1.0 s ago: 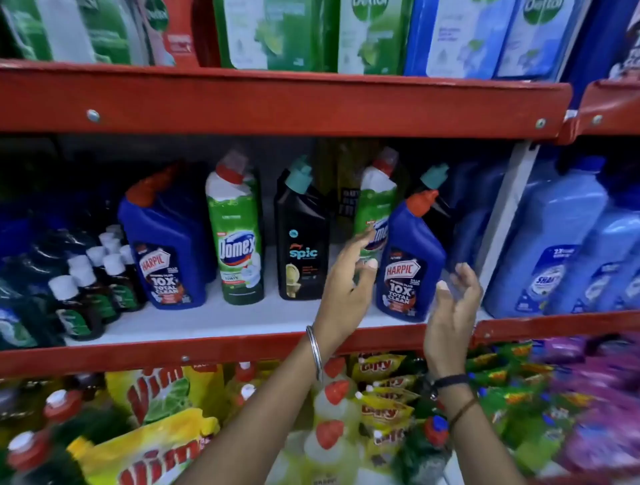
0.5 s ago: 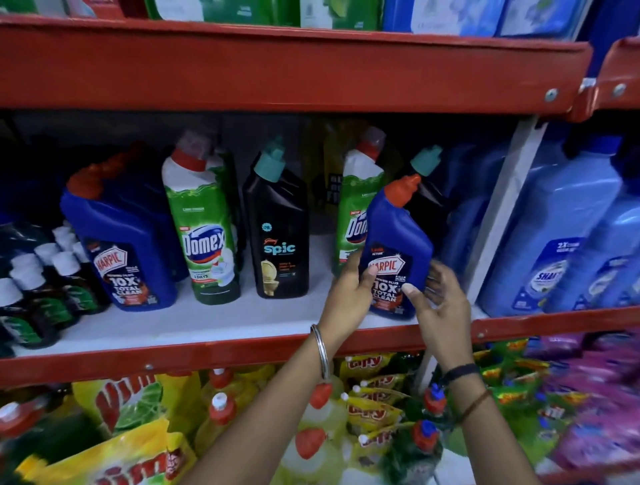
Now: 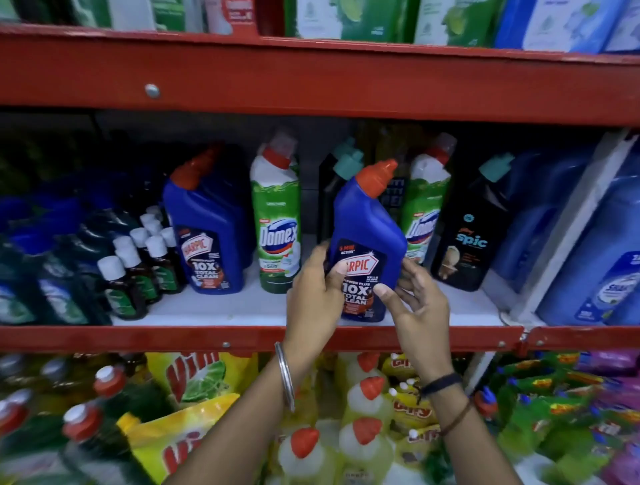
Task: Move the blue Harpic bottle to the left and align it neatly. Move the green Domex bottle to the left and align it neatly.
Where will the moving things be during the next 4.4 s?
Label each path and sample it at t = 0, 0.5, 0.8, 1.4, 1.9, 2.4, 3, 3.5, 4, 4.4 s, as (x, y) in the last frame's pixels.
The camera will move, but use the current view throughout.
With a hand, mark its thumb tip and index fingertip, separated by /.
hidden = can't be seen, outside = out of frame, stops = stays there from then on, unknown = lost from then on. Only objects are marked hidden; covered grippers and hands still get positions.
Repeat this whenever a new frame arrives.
blue Harpic bottle: (366, 245) (208, 244) (188, 250) (185, 252) stops
green and white Domex bottle: (424, 207) (424, 207) (424, 207) (424, 207) (424, 207) (421, 207) (431, 216) (356, 223) (274, 232) (274, 233)
left hand: (346, 261)/(341, 240) (185, 260)/(187, 237) (170, 270)/(168, 245) (161, 269)/(154, 240) (355, 285)/(355, 253) (402, 234)/(392, 222) (409, 243)/(409, 229) (342, 269)/(332, 238) (262, 273)/(252, 239) (258, 276)/(241, 238)
right hand: (375, 284)/(392, 255) (228, 275)/(243, 244) (204, 284)/(221, 255) (205, 288)/(221, 259) (415, 270)/(411, 264) (437, 236)/(422, 238) (435, 254)/(444, 234) (362, 271)/(375, 248) (284, 274)/(294, 252) (279, 273)/(292, 253)

